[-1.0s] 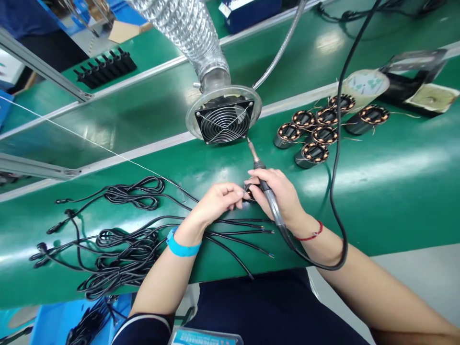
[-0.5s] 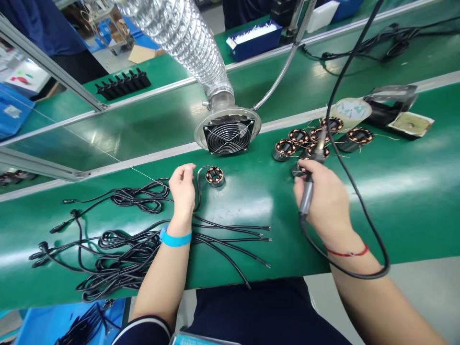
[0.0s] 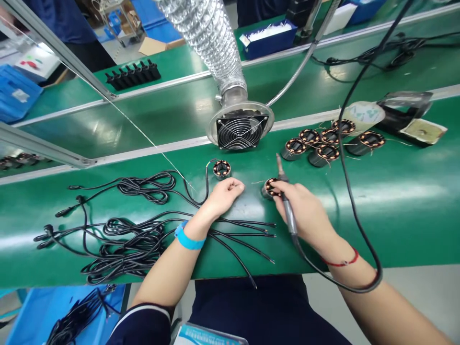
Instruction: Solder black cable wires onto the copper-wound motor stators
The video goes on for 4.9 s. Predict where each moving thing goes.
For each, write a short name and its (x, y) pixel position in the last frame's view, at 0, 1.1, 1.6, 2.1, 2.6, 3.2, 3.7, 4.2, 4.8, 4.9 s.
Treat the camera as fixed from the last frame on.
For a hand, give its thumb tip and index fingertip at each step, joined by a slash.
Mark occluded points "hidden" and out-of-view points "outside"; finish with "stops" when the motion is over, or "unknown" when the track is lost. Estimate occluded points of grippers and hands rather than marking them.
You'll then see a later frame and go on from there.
soldering iron: (287, 203) (275, 200) (283, 195) (298, 198) (291, 203) (287, 205) (287, 199) (308, 223) (306, 227) (305, 227)
copper-wound motor stator: (270, 188) (263, 195) (268, 190) (267, 188) (265, 188) (265, 188) (265, 190) (261, 189) stops
thin solder wire: (140, 132) (140, 132) (140, 132) (140, 132) (140, 132) (140, 132) (137, 152) (144, 157) (151, 160) (151, 160)
left hand: (246, 188)/(246, 192) (258, 193)/(253, 203) (251, 224)/(251, 220) (247, 203)/(244, 204) (252, 190)/(249, 197) (260, 206)/(253, 211) (245, 196)/(244, 198) (240, 191)/(240, 194) stops
right hand: (276, 196)/(268, 186) (253, 204)/(257, 184) (261, 199)/(266, 176) (274, 195)/(279, 176) (262, 199)/(267, 179) (261, 203)/(266, 184) (269, 192)/(272, 172) (280, 210)/(277, 198) (278, 212)/(271, 204) (278, 212)/(271, 204)

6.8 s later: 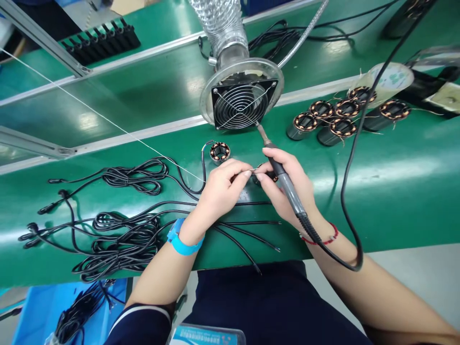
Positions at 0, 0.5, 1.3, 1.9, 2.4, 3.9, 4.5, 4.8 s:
soldering iron: (286, 184) (285, 183) (272, 178) (327, 224) (321, 226) (285, 186) stops
bundled black cable: (134, 178) (135, 177) (138, 177) (146, 176) stops
thin solder wire: (111, 123) (113, 122) (121, 130) (135, 142) (142, 148) (139, 142) (147, 122) (143, 123)
left hand: (248, 172)/(253, 177) (249, 177)/(250, 181) (243, 172)/(242, 176) (243, 177)/(242, 181) (243, 177)/(242, 180) (244, 175)/(244, 179) (250, 176)/(257, 180) (244, 177)/(249, 182)
right hand: (258, 174)/(260, 150) (258, 176)/(259, 154) (254, 169)/(251, 151) (288, 204)/(287, 191) (285, 208)/(281, 196) (260, 181)/(263, 157) stops

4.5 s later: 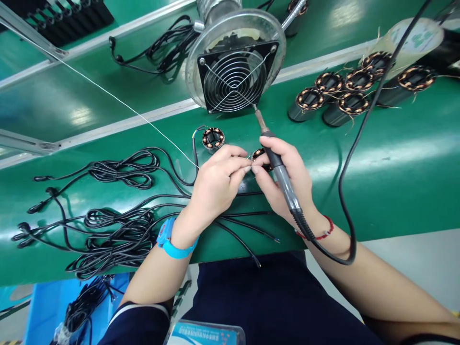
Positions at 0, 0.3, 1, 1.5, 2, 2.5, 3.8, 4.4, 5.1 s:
soldering iron: (282, 174) (283, 174) (283, 180) (280, 172) (337, 225) (337, 231) (301, 175) (284, 173) (284, 174)
copper-wound motor stator: (262, 159) (262, 159) (262, 161) (262, 159) (265, 161) (265, 161) (263, 160) (264, 171) (264, 177)
thin solder wire: (119, 103) (116, 104) (117, 109) (121, 124) (135, 135) (138, 139) (121, 122) (102, 139) (102, 139)
left hand: (246, 164)/(254, 168) (240, 165)/(245, 171) (237, 171)/(242, 175) (238, 169)/(242, 173) (240, 176)/(244, 179) (239, 176)/(242, 177) (249, 171)/(253, 174) (242, 162)/(237, 168) (245, 168)/(237, 172)
right hand: (254, 166)/(255, 140) (256, 167)/(256, 142) (257, 172)/(252, 149) (257, 166)/(253, 140) (290, 201)/(295, 186) (289, 210)/(289, 199) (270, 163)/(256, 140) (264, 167)/(252, 144) (260, 167)/(254, 145)

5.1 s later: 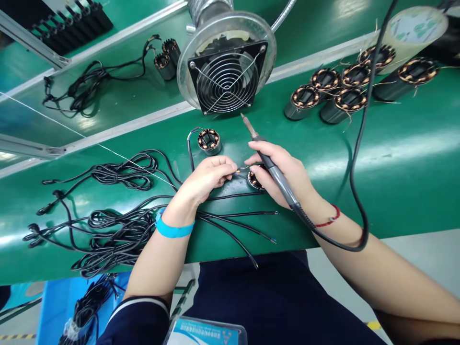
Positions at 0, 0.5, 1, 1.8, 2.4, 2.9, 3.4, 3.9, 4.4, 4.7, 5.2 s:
soldering iron: (277, 174) (277, 175) (271, 183) (302, 174) (293, 166) (288, 159) (280, 152) (292, 155) (290, 151) (286, 153) (287, 178)
copper-wound motor stator: (209, 142) (209, 142) (209, 142) (206, 136) (160, 11) outside stops
copper-wound motor stator: (257, 177) (257, 178) (255, 173) (222, 156) (169, 8) outside stops
bundled black cable: (124, 174) (124, 173) (123, 171) (111, 172) (111, 172) (111, 172) (115, 160) outside outside stops
thin solder wire: (97, 144) (97, 144) (97, 144) (97, 144) (97, 144) hidden hidden hidden hidden (64, 106) outside
left hand: (239, 168)/(232, 173) (249, 165)/(245, 167) (242, 167)/(237, 175) (216, 155)/(211, 147) (192, 58)/(184, 56) (97, 150)/(102, 156) (94, 168)/(96, 158) outside/(25, 62) unknown
right hand: (254, 167)/(246, 146) (252, 165)/(246, 141) (252, 175)/(242, 158) (276, 160)/(269, 140) (274, 150)/(266, 136) (271, 154)/(260, 140) (262, 153)/(254, 139) (271, 151)/(264, 135) (271, 149)/(262, 136) (270, 149)/(262, 135) (263, 163)/(252, 148)

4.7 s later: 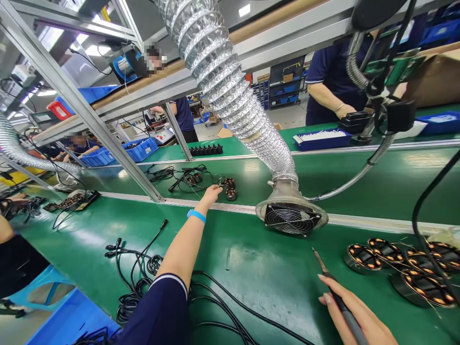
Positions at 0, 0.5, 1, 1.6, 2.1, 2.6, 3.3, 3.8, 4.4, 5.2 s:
soldering iron: (345, 311) outside outside outside outside outside (354, 299) (309, 321) (317, 322) (323, 320)
copper-wound motor stator: (362, 259) (362, 259) (362, 259) (362, 259) (362, 259) (362, 259) (339, 280) (290, 291) (298, 297) (306, 297)
bundled black cable: (152, 270) (152, 270) (152, 270) (169, 289) (176, 239) (188, 242) stops
thin solder wire: (190, 187) (176, 160) (199, 194) (190, 190) stops
left hand: (226, 193)/(223, 190) (261, 286)/(257, 292) (250, 283)/(243, 292) (154, 294)/(171, 274) (166, 243)/(173, 229) (243, 331)/(246, 329) (281, 302)/(279, 306) (272, 281)/(272, 286) (276, 275)/(273, 282) (298, 282)/(290, 295)
right hand: (326, 295)/(318, 275) (319, 307)/(308, 284) (314, 323)/(298, 298) (316, 327)/(304, 299) unknown

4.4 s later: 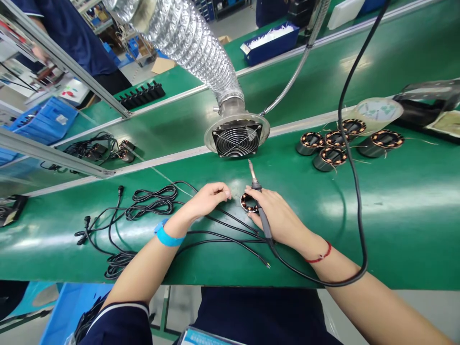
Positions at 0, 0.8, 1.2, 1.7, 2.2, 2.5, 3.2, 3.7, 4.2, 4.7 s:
soldering iron: (262, 211) (266, 207) (265, 205) (273, 203) (272, 205) (287, 213) (282, 219) (273, 217) (273, 216) (286, 207)
copper-wound motor stator: (250, 201) (255, 198) (254, 198) (260, 194) (258, 194) (260, 195) (253, 195) stops
thin solder wire: (129, 149) (129, 149) (129, 149) (129, 149) (129, 149) (129, 149) (129, 149) (129, 149) (129, 149) (133, 159)
left hand: (231, 193)/(230, 200) (245, 191)/(243, 202) (249, 212)/(250, 222) (244, 204)/(246, 204) (237, 216)/(240, 212) (235, 215)/(235, 217) (235, 217)/(235, 217) (246, 208)/(240, 213) (243, 211)/(238, 213) (235, 200)/(235, 202)
right hand: (251, 211)/(243, 192) (248, 205)/(253, 186) (250, 204)/(252, 186) (258, 203)/(254, 181) (260, 203)/(253, 182) (266, 206)/(259, 186) (254, 209)/(254, 190) (250, 211)/(251, 191) (251, 209)/(249, 190) (268, 193)/(266, 174)

